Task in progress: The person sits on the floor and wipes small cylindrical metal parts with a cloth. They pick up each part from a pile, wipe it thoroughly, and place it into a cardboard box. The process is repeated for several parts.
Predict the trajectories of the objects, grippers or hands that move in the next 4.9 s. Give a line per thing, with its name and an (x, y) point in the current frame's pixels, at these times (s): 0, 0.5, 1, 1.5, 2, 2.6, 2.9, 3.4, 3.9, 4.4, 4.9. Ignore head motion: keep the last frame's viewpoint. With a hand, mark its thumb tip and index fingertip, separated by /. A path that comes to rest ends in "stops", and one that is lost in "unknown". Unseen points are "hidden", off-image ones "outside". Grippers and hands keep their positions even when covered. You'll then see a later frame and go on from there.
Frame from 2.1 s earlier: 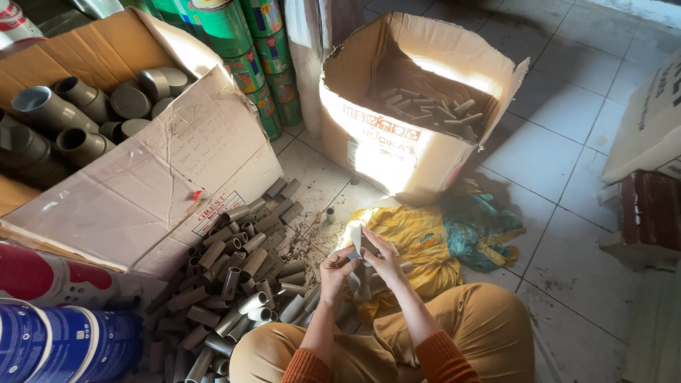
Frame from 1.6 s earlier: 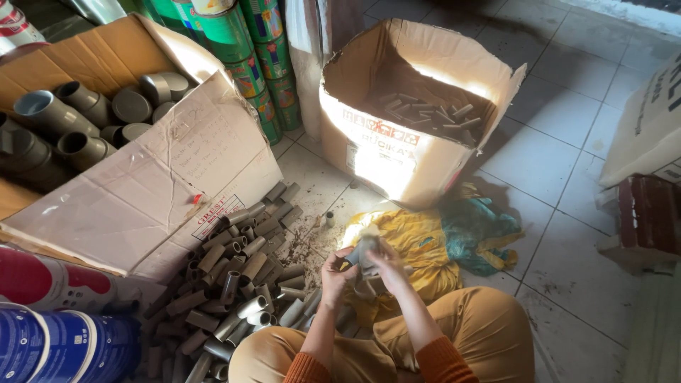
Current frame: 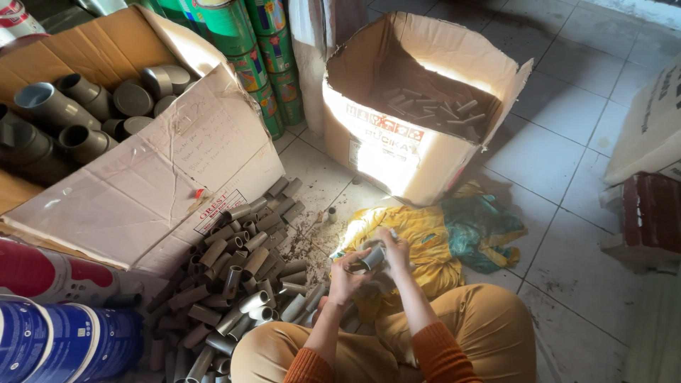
short grey pipe fitting: (371, 259) (367, 250) (468, 118) hidden hidden hidden hidden hidden hidden hidden hidden
short grey pipe fitting: (292, 187) (292, 187) (292, 187) (292, 187) (284, 184) (336, 257) (315, 258) (318, 260) (330, 264) (339, 276) (351, 279)
beige wiping cloth: (378, 271) (378, 272) (378, 272) (378, 272) (378, 272) (378, 272) (393, 253) (431, 240) stops
yellow and teal cloth: (431, 243) (431, 243) (431, 243) (431, 243) (431, 243) (431, 243) (431, 243) (400, 254) stops
left hand: (377, 272)/(369, 247) (356, 252)/(359, 245) (337, 256)/(340, 249) (337, 256)/(333, 249) (338, 253)/(331, 250) (347, 265)/(337, 250) (331, 259)/(317, 250) (334, 261)/(318, 252) (341, 256)/(334, 260) (353, 280)/(342, 273) (355, 285)/(345, 265)
right hand: (377, 230)/(375, 242) (364, 257)/(364, 243) (457, 120)/(478, 108) (311, 193)/(307, 186) (291, 181)/(286, 170) (347, 256)/(338, 241) (403, 248)/(397, 239) (351, 273)/(363, 276) (363, 252)/(361, 245) (353, 265)/(350, 262) (355, 268)/(356, 268)

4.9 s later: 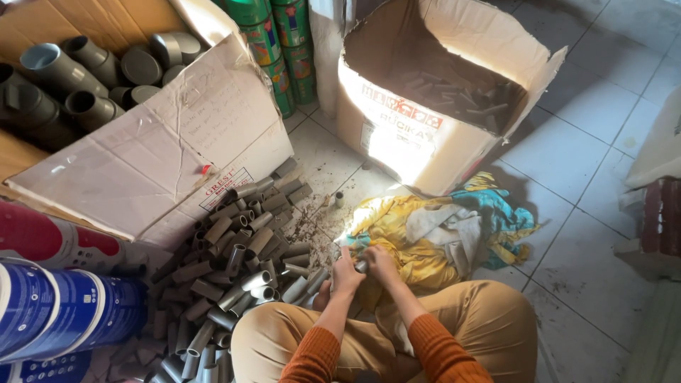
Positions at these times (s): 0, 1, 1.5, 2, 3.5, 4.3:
short grey pipe fitting: (359, 266) (352, 257) (350, 253) (332, 244) stops
left hand: (362, 273)/(353, 252) (349, 249)/(346, 249) (348, 247)/(340, 236) (341, 246)/(326, 245) (343, 241)/(327, 236) (334, 239)/(323, 235)
right hand: (363, 255)/(364, 255) (365, 255)/(364, 254) (353, 278)/(351, 268) (369, 265)/(364, 263) (353, 274)/(351, 261) (336, 277)/(339, 256)

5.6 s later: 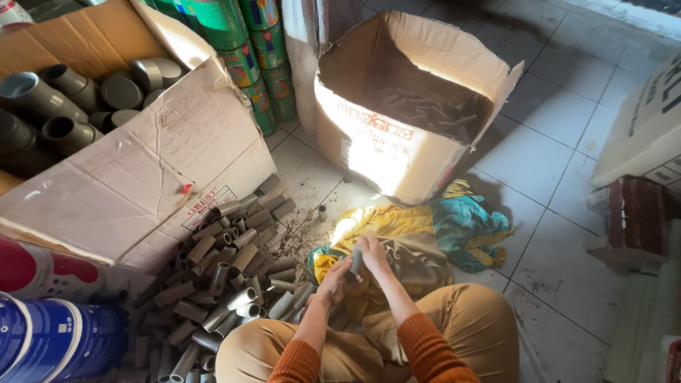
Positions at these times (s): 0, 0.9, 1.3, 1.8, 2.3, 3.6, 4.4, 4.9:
short grey pipe fitting: (356, 261) (358, 257) (337, 241) (346, 183) (368, 248) (345, 268) (349, 258) (359, 263)
beige wiping cloth: (413, 263) (415, 264) (416, 269) (405, 261) (417, 263) (369, 283) (398, 272) (385, 276)
left hand: (353, 258)/(354, 256) (352, 259)/(356, 253) (366, 251)/(348, 245) (368, 198)/(352, 187) (364, 244)/(371, 245) (355, 257)/(351, 265) (341, 257)/(334, 246) (368, 269)/(362, 257)
right hand: (357, 237)/(358, 237) (366, 241)/(372, 223) (363, 261)/(361, 249) (418, 212)/(409, 223) (379, 248)/(377, 239) (353, 280)/(358, 275) (413, 236)/(411, 239) (362, 252)/(362, 258)

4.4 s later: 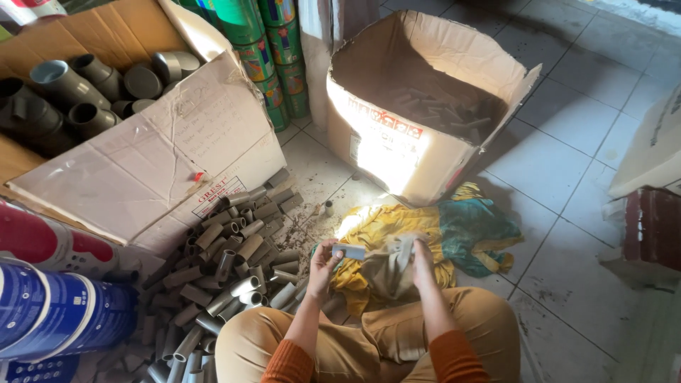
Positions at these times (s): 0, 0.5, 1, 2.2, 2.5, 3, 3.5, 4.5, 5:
short grey pipe fitting: (349, 252) (359, 259) (366, 264) (350, 247) (342, 242) (344, 253) (343, 251) (343, 264) (474, 117)
beige wiping cloth: (393, 266) (381, 268) (380, 266) (373, 261) (370, 265) (370, 271) (374, 273) (405, 252) (405, 252)
yellow and teal cloth: (424, 236) (424, 236) (424, 236) (424, 236) (424, 236) (424, 236) (424, 236) (414, 235) (387, 238)
left hand: (341, 251)/(335, 240) (367, 264)/(363, 253) (372, 274)/(366, 262) (342, 249)/(336, 246) (332, 245)/(333, 238) (333, 246)/(335, 239) (345, 254)/(334, 230) (336, 248)/(341, 253) (334, 258)/(337, 254)
right hand: (414, 235)/(413, 239) (362, 248)/(362, 254) (376, 249)/(374, 245) (377, 246)/(376, 241) (354, 267)/(359, 265) (355, 274)/(364, 275) (357, 271)/(354, 264) (343, 271)/(342, 259) (476, 120)/(481, 111)

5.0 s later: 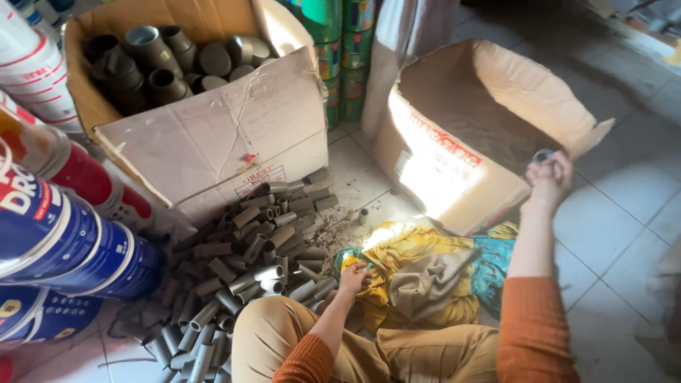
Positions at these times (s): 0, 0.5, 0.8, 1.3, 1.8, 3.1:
short grey pipe fitting: hidden hidden hidden (308, 181) (327, 212) (358, 263)
yellow and teal cloth: (426, 261) (444, 252) (434, 249) (438, 246) (438, 251) (442, 261)
left hand: (363, 268)/(367, 265) (350, 234)/(353, 237) (315, 191)/(311, 187) (311, 176)/(313, 181) (336, 217)/(333, 221) (361, 260)/(357, 262)
right hand: (545, 163)/(553, 155) (398, 259)/(394, 253) (373, 284)/(369, 280) (372, 278)/(366, 271) (366, 276)/(365, 274) (373, 251)/(374, 252)

